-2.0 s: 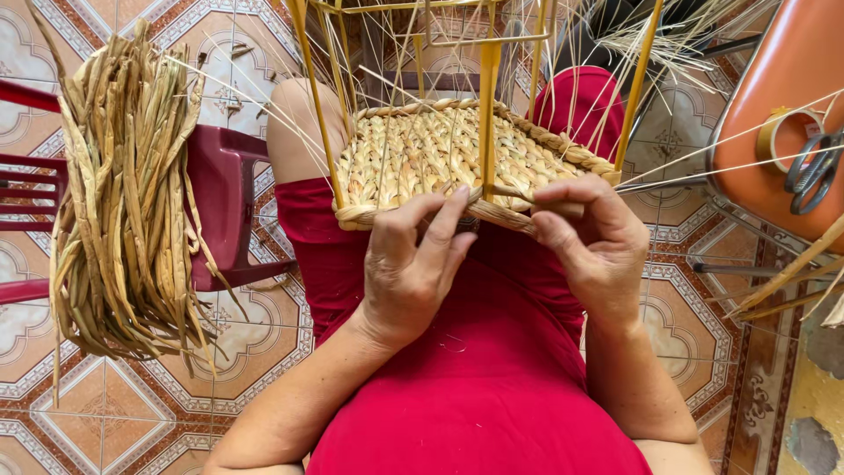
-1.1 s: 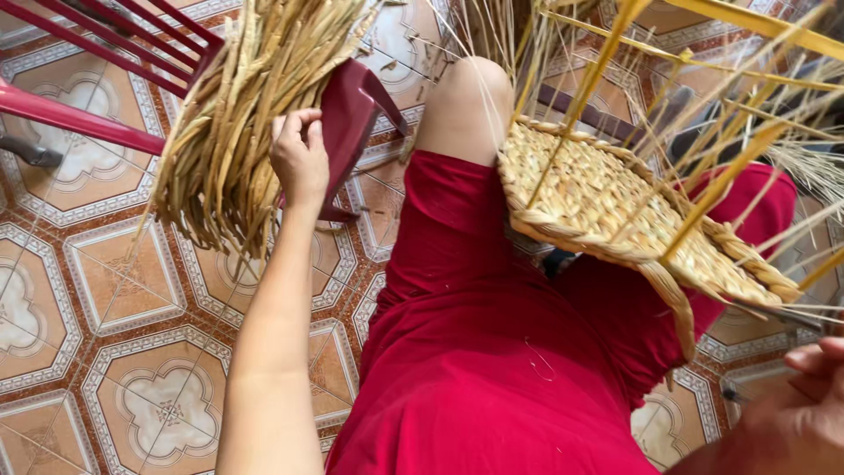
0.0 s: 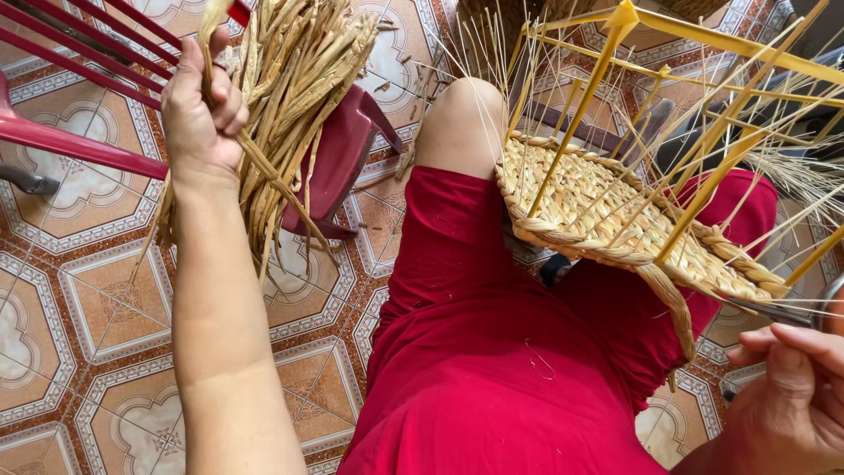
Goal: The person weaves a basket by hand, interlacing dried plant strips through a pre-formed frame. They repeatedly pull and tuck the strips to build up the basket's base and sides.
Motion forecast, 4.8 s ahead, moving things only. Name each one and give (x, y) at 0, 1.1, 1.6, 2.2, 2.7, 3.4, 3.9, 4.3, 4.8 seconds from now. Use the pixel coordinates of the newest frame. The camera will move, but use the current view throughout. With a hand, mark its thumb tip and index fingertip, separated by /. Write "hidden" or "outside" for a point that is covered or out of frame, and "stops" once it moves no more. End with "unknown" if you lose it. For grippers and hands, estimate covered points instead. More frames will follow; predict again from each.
woven basket with yellow frame: (633, 198) (633, 198) (657, 184) (629, 184) (622, 183) (635, 182) (642, 182) (624, 180) (620, 186)
dried plant strip: (244, 142) outside (734, 342) (692, 276) (677, 265) (687, 272) (739, 286) outside (786, 438)
left hand: (188, 39)/(228, 38) (606, 299)/(639, 287) (656, 268)/(677, 257) (639, 237)/(646, 223) (639, 223)/(647, 208) (626, 276)/(678, 216) (642, 265)/(708, 235) (638, 263)/(664, 251) (645, 279)/(690, 270)
right hand: (783, 351)/(773, 341) outside (738, 352)/(758, 332) (670, 261)/(684, 255) (657, 248)/(664, 238) (665, 269)/(689, 262) (659, 329)/(684, 317) (796, 345)/(823, 329) (654, 257)/(656, 251)

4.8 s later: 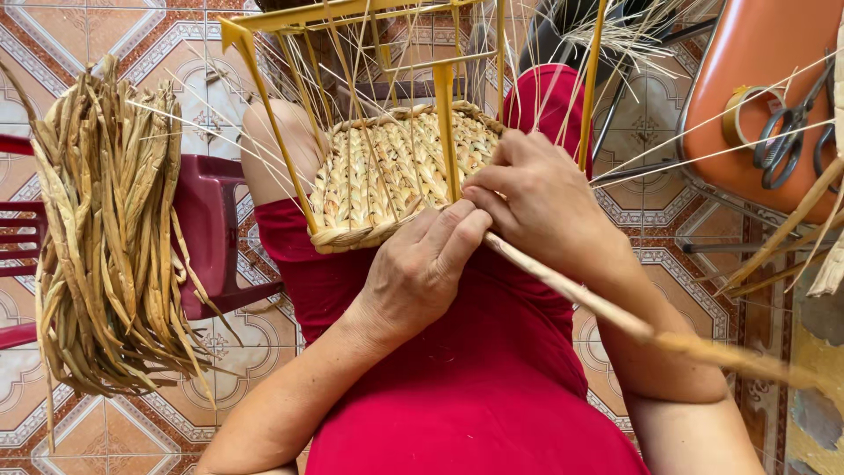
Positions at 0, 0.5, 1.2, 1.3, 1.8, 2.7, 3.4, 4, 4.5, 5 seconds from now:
dried plant strip: (620, 317) (631, 252) (531, 251) (535, 250) (598, 312) (597, 223) (601, 223) (593, 213) (609, 255) (639, 216)
left hand: (460, 232)/(478, 209) (458, 212)/(473, 196) (488, 198)/(490, 185) (485, 198)/(487, 183) (499, 212)/(495, 186) (502, 211)/(494, 199) (500, 209)/(492, 196) (498, 213)/(501, 196) (503, 222)/(507, 199) (503, 194)/(499, 182)
right hand: (475, 198)/(477, 190) (559, 218)/(550, 200) (540, 207)/(549, 188) (541, 219)/(566, 181) (531, 218)/(522, 201) (516, 228)/(523, 206) (510, 229)/(513, 217) (487, 207)/(512, 186) (504, 197)/(514, 178) (628, 225)/(602, 234)

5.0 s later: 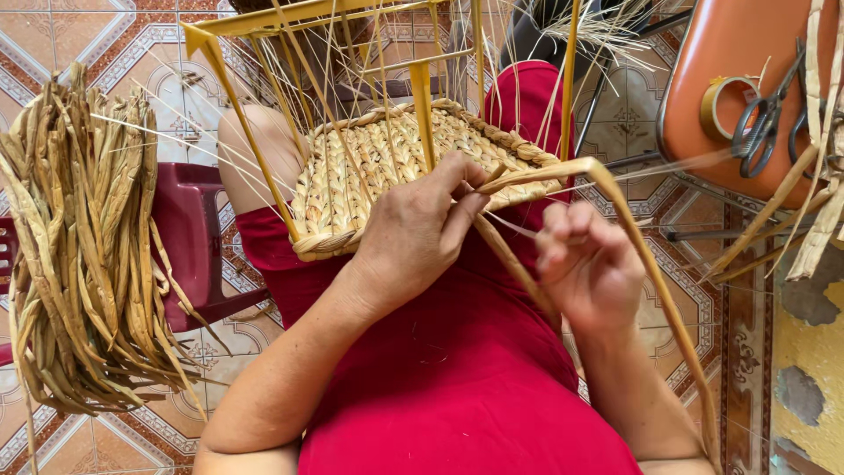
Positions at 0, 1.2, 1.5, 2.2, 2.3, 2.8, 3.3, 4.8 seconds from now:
dried plant strip: (620, 211) (548, 222) (622, 107) (609, 130) (642, 161) (653, 162) (613, 161) (686, 199)
left hand: (485, 195)/(481, 183) (495, 209)/(495, 192) (495, 200)/(487, 192) (499, 187)/(491, 188) (496, 189)/(492, 187) (496, 216)/(499, 191) (499, 206)/(506, 185) (512, 177)/(504, 171)
right hand: (611, 220)/(586, 230) (517, 264)/(514, 239) (538, 231)/(533, 218) (569, 206)/(558, 200) (549, 219)/(553, 196) (542, 186)/(555, 175) (521, 213)/(523, 196) (618, 196)/(600, 194)

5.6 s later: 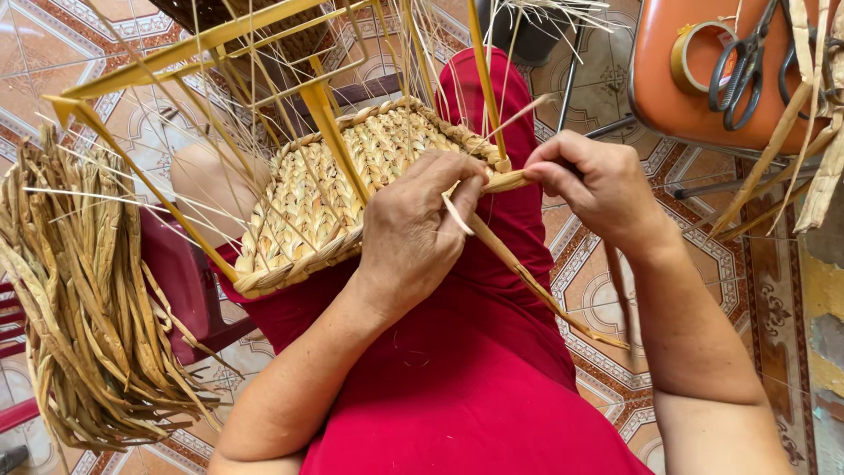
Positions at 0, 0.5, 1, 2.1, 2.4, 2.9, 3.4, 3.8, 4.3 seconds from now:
woven basket with yellow frame: (343, 162) (346, 164) (333, 165) (331, 172) stops
dried plant strip: (600, 231) (582, 240) (516, 201) (525, 227) (543, 240) (532, 228) (541, 154) (507, 117) (494, 64)
left hand: (476, 178)/(479, 177) (512, 207)/(503, 186) (480, 188)/(481, 171) (478, 171)/(459, 164) (471, 169)/(442, 115) (512, 185)/(506, 166) (496, 186)/(495, 173) (472, 150)/(468, 129) (479, 155)/(463, 110)
right hand: (531, 170)/(534, 165) (524, 168)/(529, 163) (534, 202)/(545, 185) (504, 132)/(523, 75) (549, 164)/(563, 154) (521, 232)/(527, 197) (496, 160)/(502, 151) (503, 164)/(508, 125) (493, 193)/(489, 155)

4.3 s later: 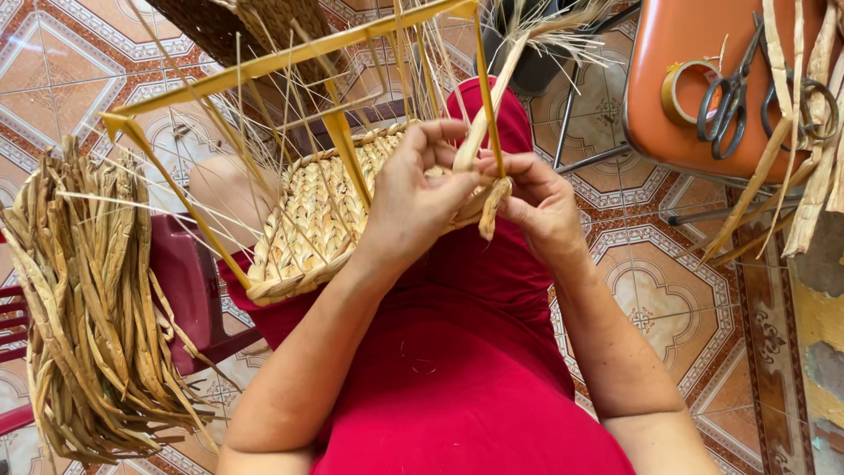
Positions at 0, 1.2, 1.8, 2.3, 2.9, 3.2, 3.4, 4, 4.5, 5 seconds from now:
woven basket with yellow frame: (348, 178) (355, 171) (356, 178) (354, 176) (358, 175) (356, 175) (355, 171) (358, 171) stops
dried plant strip: (501, 82) (316, 314) (423, 380) (448, 404) (390, 369) (349, 345) (236, 206) (501, 76) (419, 150) (212, 270)
left hand: (486, 164)/(471, 122) (315, 337)/(320, 341) (462, 211)/(462, 177) (464, 224)/(474, 196) (457, 271)/(454, 199) (393, 210)/(423, 204) (407, 214)/(418, 206) (452, 188)/(439, 192) (467, 221)/(462, 200) (411, 222)/(403, 218)
right hand: (497, 202)/(493, 166) (515, 213)/(514, 178) (495, 187)/(494, 176) (486, 191)/(480, 181) (543, 165)/(534, 157) (470, 210)/(457, 189) (466, 193)/(460, 172) (478, 182)/(473, 173) (462, 189)/(451, 175) (465, 196)/(471, 190)

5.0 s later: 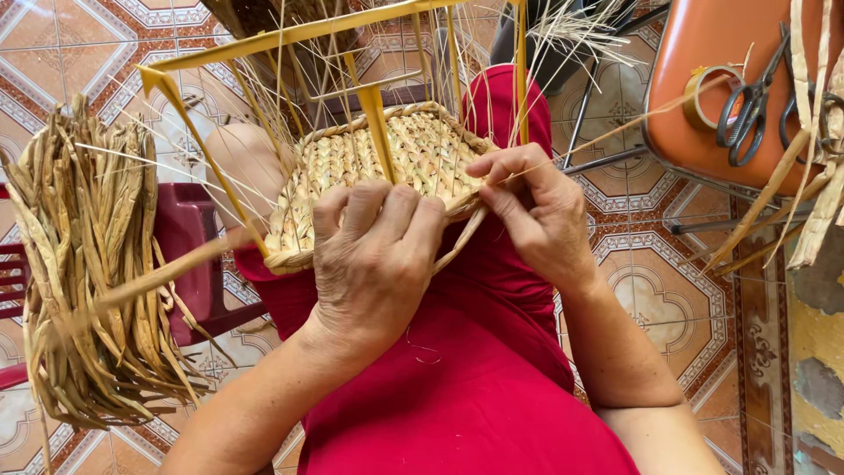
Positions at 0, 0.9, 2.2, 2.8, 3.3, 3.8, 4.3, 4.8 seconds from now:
woven basket with yellow frame: (382, 156) (378, 158) (373, 162) (384, 157) (405, 154) stops
dried plant strip: (224, 247) (312, 288) (300, 314) (279, 344) (341, 329) stops
dried plant strip: hidden hidden hidden hidden (157, 278) (111, 274) (316, 351) (274, 355)
left hand: (432, 211)/(426, 206) (429, 238)/(419, 234) (475, 219)/(477, 212) (394, 266)/(390, 243) (179, 267)/(163, 265) (108, 263)/(117, 250) (217, 399)/(234, 374) (400, 282)/(401, 251)
right hand: (485, 189)/(494, 184) (490, 179)/(497, 179) (482, 191)/(474, 181) (489, 197)/(497, 178) (638, 193)/(626, 190) (590, 212)/(578, 212) (423, 311)/(412, 266) (501, 225)/(493, 204)

